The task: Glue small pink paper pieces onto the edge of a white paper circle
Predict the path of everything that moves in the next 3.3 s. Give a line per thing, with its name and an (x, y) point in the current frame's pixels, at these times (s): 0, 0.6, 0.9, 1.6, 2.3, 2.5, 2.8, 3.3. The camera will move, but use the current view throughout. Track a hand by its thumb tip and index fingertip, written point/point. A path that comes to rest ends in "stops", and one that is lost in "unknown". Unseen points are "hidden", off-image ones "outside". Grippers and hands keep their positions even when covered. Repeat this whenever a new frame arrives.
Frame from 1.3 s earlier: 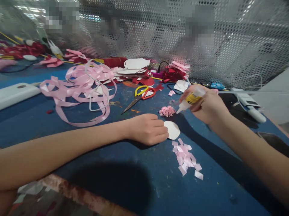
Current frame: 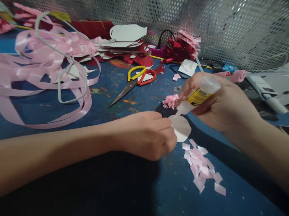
glue bottle with yellow label: (199, 95) (195, 96) (196, 97) (196, 98) (201, 99) (203, 98) (205, 100) (224, 91)
right hand: (194, 98)/(195, 91) (197, 104)/(193, 92) (192, 95)/(193, 92) (192, 93)/(195, 95) (194, 91)/(200, 95) (198, 94)/(202, 95) (199, 96)/(202, 96) (221, 100)/(216, 82)

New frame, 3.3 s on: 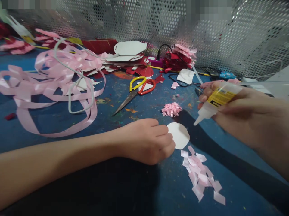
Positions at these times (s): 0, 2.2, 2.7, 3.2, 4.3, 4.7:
glue bottle with yellow label: (218, 100) (202, 100) stops
white paper circle: (178, 136) (176, 130) (176, 130) (176, 130) (175, 137) (175, 132)
left hand: (168, 144)/(165, 146) (166, 115)/(171, 110) (168, 111)/(169, 111) (167, 107)/(174, 106) (170, 150)/(167, 150) (169, 145)/(170, 146)

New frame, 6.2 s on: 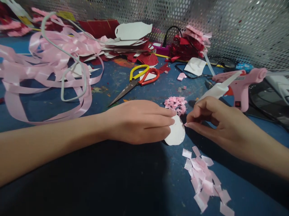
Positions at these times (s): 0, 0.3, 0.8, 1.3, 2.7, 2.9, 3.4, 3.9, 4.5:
white paper circle: (175, 130) (175, 130) (175, 131) (173, 127) (174, 117) (176, 123) (176, 123) (171, 112) (175, 120)
small folded pink piece: hidden hidden hidden hidden (197, 110) (199, 116) (195, 118) (200, 115) (191, 120)
left hand: (167, 130)/(172, 135) (168, 129)/(174, 131) (167, 129)/(174, 132) (161, 122)/(168, 129) (166, 116)/(168, 120) (166, 120)/(172, 128) (162, 126)/(171, 135) (159, 112)/(164, 121) (161, 122)/(167, 130)
right hand: (188, 124)/(194, 120) (186, 124)/(194, 121) (187, 124)/(196, 124) (186, 111)/(182, 107) (199, 112)/(199, 106) (201, 117)/(202, 114) (198, 121)/(200, 115) (202, 117)/(201, 117) (196, 121)/(194, 119)

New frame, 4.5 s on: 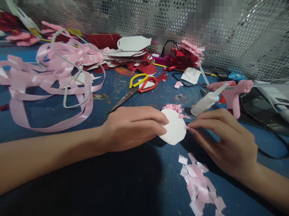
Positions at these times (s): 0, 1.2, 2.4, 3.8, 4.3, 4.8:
white paper circle: (173, 127) (167, 117) (172, 128) (170, 120) (170, 119) (173, 123)
small folded pink piece: hidden (184, 119) (185, 125) hidden hidden hidden
small folded pink piece: hidden hidden hidden (189, 125) (197, 118) (189, 125)
left hand: (159, 129)/(164, 137) (156, 119)/(160, 123) (159, 126)/(166, 136) (158, 120)/(162, 127) (158, 122)/(164, 128) (161, 124)/(165, 133)
right hand: (191, 128)/(189, 126) (192, 126)/(186, 120) (189, 127)/(188, 126) (188, 128)/(188, 130) (199, 121)/(194, 127) (191, 126)/(194, 139)

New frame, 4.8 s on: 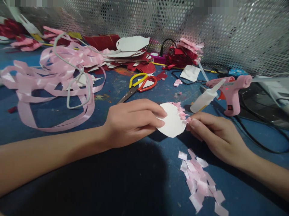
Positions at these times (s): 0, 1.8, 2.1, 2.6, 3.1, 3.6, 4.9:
white paper circle: (171, 120) (156, 95) (151, 95) (159, 104) (160, 105) (161, 106) (169, 122)
left hand: (160, 121)/(163, 130) (151, 98)/(146, 82) (150, 99)/(151, 89) (157, 108)/(157, 102) (157, 109)/(159, 104) (158, 109)/(160, 105) (167, 126)/(173, 118)

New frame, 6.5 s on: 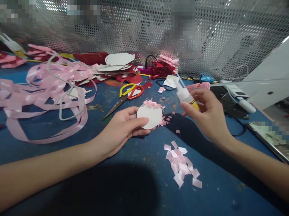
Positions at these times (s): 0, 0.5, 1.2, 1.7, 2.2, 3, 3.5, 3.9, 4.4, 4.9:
glue bottle with yellow label: (188, 101) (195, 107) (216, 126) (253, 150) (227, 117) (225, 125) (225, 125) (225, 125) (229, 118) (256, 61)
white paper circle: (149, 116) (151, 123) (155, 124) (169, 123) (177, 121) (176, 121) (177, 122) (176, 121) (174, 119) (172, 119)
left hand: (151, 119)/(149, 114) (152, 127)/(147, 123) (159, 127)/(152, 123) (173, 128)/(164, 123) (182, 124)/(172, 121) (180, 124)/(170, 120) (181, 125)/(171, 121) (181, 125)/(170, 121) (178, 123)/(171, 117) (169, 120)/(169, 118)

